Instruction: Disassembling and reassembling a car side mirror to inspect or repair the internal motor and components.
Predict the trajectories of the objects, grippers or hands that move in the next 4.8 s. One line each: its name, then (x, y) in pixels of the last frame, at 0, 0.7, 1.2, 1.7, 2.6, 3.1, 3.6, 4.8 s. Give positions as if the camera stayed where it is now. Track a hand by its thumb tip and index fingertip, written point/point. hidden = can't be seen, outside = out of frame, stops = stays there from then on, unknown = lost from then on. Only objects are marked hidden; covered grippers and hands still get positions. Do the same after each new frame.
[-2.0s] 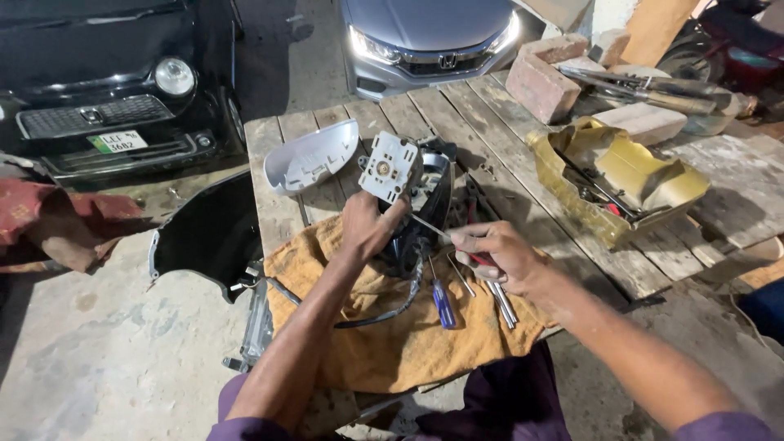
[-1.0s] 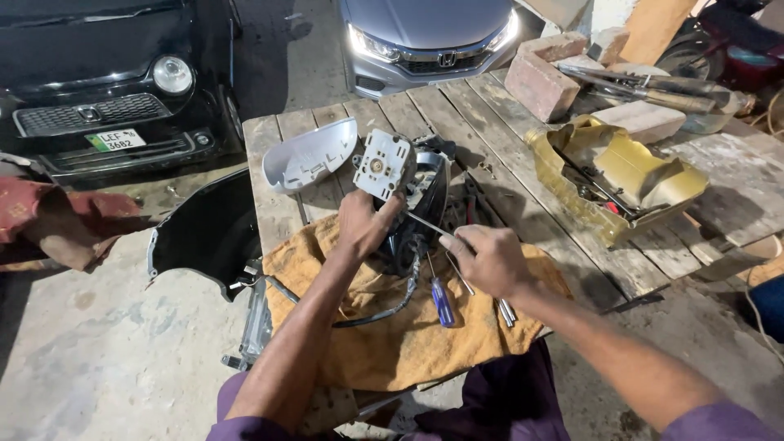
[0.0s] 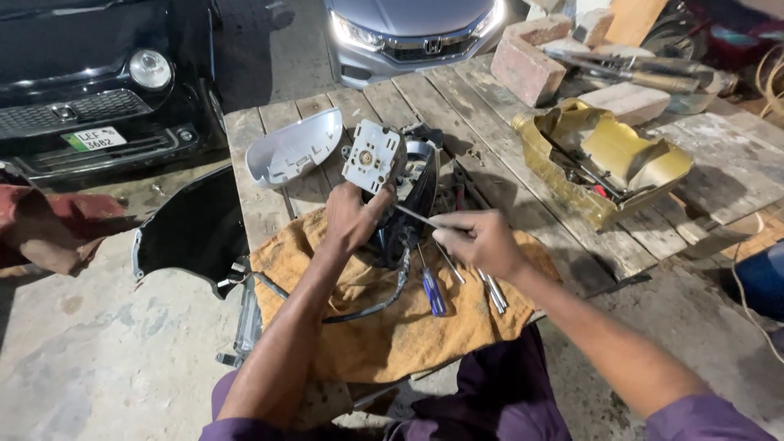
right hand: (442, 235)/(432, 227) (444, 235)/(432, 246) (440, 238)/(427, 225) (446, 234)/(437, 233) (451, 243)/(445, 229) (452, 238)/(445, 225) (448, 233)/(441, 235) (450, 237)/(443, 228)

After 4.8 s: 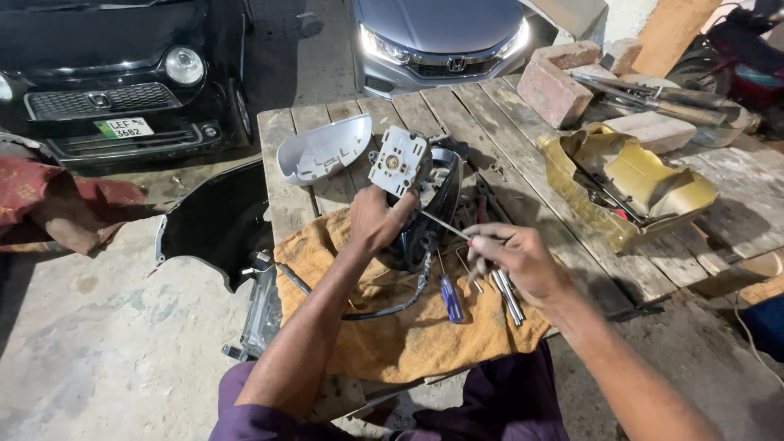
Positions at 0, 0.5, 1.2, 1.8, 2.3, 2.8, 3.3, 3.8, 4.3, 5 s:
black side mirror housing: (428, 208) (428, 209) (425, 209) (429, 209) (418, 219) (413, 222) (412, 221) (415, 217) (414, 215) (429, 215)
red-handled screwdriver: (474, 241) (472, 247) (469, 240) (472, 238) (435, 210) (429, 208) (424, 207) (427, 202) (447, 193) (478, 181)
right hand: (472, 242)/(464, 234) (468, 234)/(459, 240) (461, 248)/(458, 237) (462, 241)/(463, 234) (424, 210)/(436, 216) (417, 217)/(427, 202) (418, 213)/(427, 200) (418, 210)/(428, 203) (431, 206)/(443, 202) (504, 186)/(509, 185)

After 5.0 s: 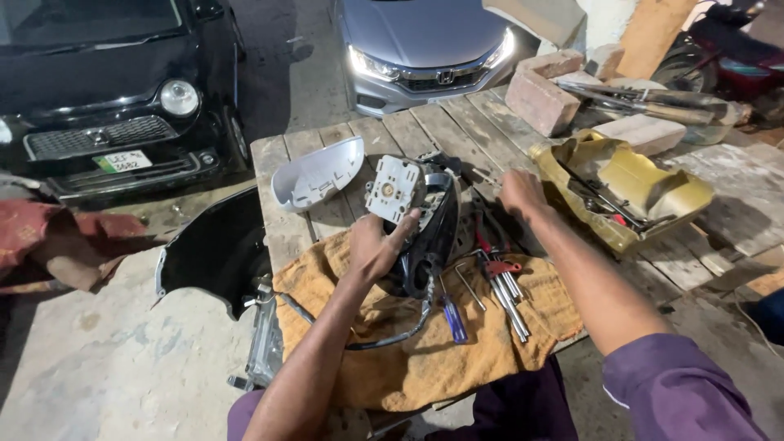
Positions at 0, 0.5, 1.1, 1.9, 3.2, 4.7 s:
red-handled screwdriver: (470, 197) (491, 186) (446, 228) (443, 234) (467, 261) (476, 254)
right hand: (499, 197)/(504, 196) (469, 188)/(469, 192) (431, 225)/(427, 221) (420, 228)/(419, 223) (472, 274)/(461, 251) (463, 258)/(480, 258)

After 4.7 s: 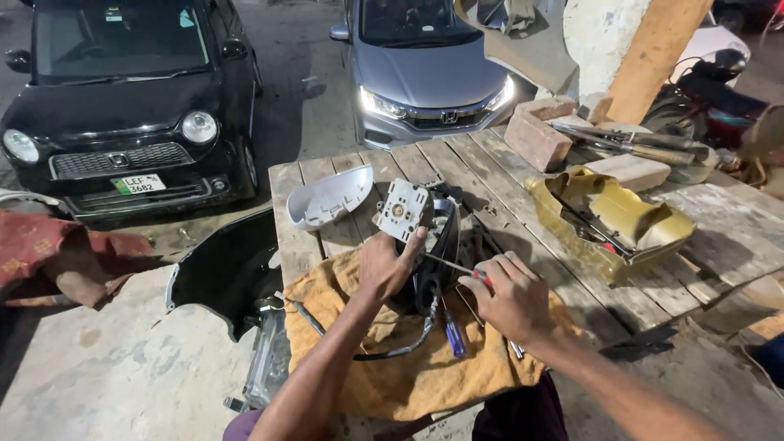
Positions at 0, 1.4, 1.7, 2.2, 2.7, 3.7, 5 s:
black side mirror housing: (429, 251) (427, 255) (429, 257) (419, 257) (426, 260) (417, 242) (453, 230)
white mirror motor unit: (402, 209) (402, 210) (405, 211) (406, 216) (417, 219) (451, 226) (459, 232)
red-handled screwdriver: (475, 274) (472, 280) (476, 286) (507, 240) (511, 249) (520, 271) (520, 271)
left hand: (420, 235)/(403, 252) (421, 240)/(403, 248) (421, 244)/(401, 251) (422, 244)/(398, 263) (428, 251)/(399, 265) (433, 210)/(424, 207) (433, 205)/(425, 205)
right hand: (464, 280)/(479, 280) (459, 283)/(455, 279) (465, 274)/(464, 283) (507, 229)/(508, 244) (432, 224)/(441, 189) (455, 262)/(444, 210) (462, 257)/(461, 203)

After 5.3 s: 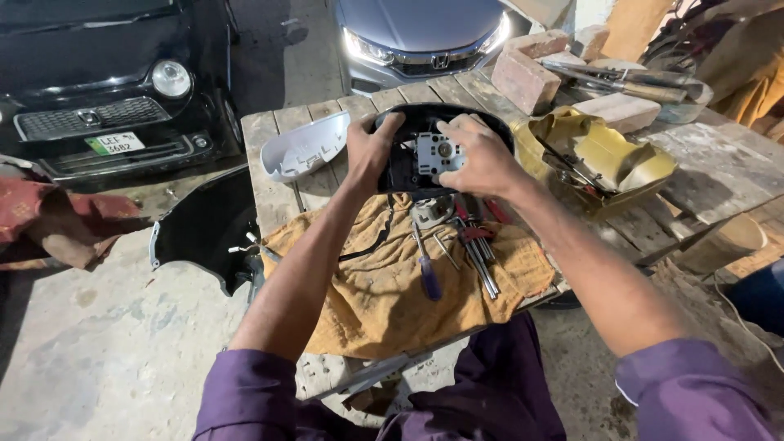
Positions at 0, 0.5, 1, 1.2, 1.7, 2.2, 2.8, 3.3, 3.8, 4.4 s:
black side mirror housing: (435, 149) (436, 154) (431, 157) (429, 161) (440, 148) (442, 165) (439, 158) (430, 202) (412, 195) (396, 181)
white mirror motor unit: (441, 154) (443, 158) (443, 158) (442, 162) (437, 156) (452, 166) (443, 157) (432, 200) (412, 194) (396, 183)
left hand: (415, 118)/(408, 123) (414, 128)/(411, 130) (420, 127)/(409, 130) (422, 129)/(408, 136) (406, 117)/(403, 132) (406, 130)/(405, 133) (395, 137)/(395, 139) (432, 209)/(420, 193) (429, 191)/(409, 182) (406, 187)/(399, 153)
right hand: (448, 182)/(438, 130) (445, 186)/(438, 136) (445, 190)/(439, 147) (449, 194)/(441, 161) (442, 207)/(433, 131) (467, 169)/(464, 118) (459, 147)/(467, 129) (440, 181)/(444, 159) (435, 194)/(447, 146) (417, 180)/(432, 113)

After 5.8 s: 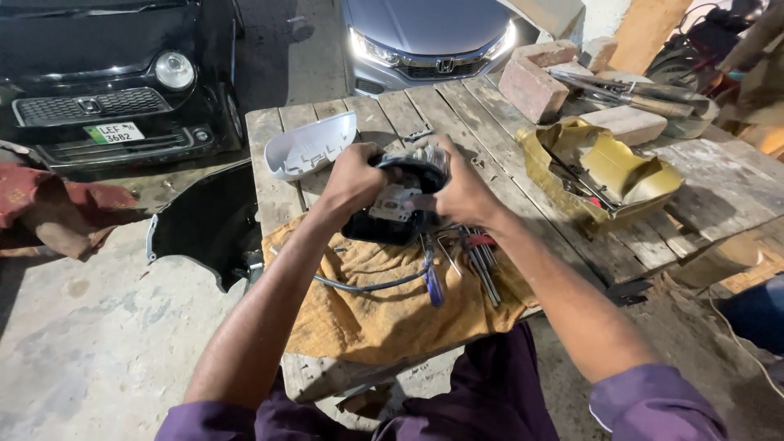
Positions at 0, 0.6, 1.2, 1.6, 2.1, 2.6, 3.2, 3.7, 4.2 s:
black side mirror housing: (397, 196) (388, 171) (373, 167) (373, 167) (387, 178) (398, 187) (398, 185) stops
white mirror motor unit: (396, 202) (381, 169) (345, 165) (358, 170) (373, 175) (382, 184) stops
left hand: (407, 183)/(400, 174) (386, 170)/(376, 175) (352, 166)/(362, 172) (355, 167)/(365, 172) (377, 174)/(377, 185) (389, 178)/(386, 191) (389, 178)/(386, 191) (384, 177)/(384, 192) (389, 176)/(390, 190)
right hand: (406, 210)/(418, 148) (440, 149)/(434, 141) (413, 220)/(406, 146) (412, 221)/(406, 146) (463, 157)/(461, 137) (501, 179)/(509, 173) (472, 166)/(470, 160) (419, 214)/(421, 212) (425, 217)/(424, 216)

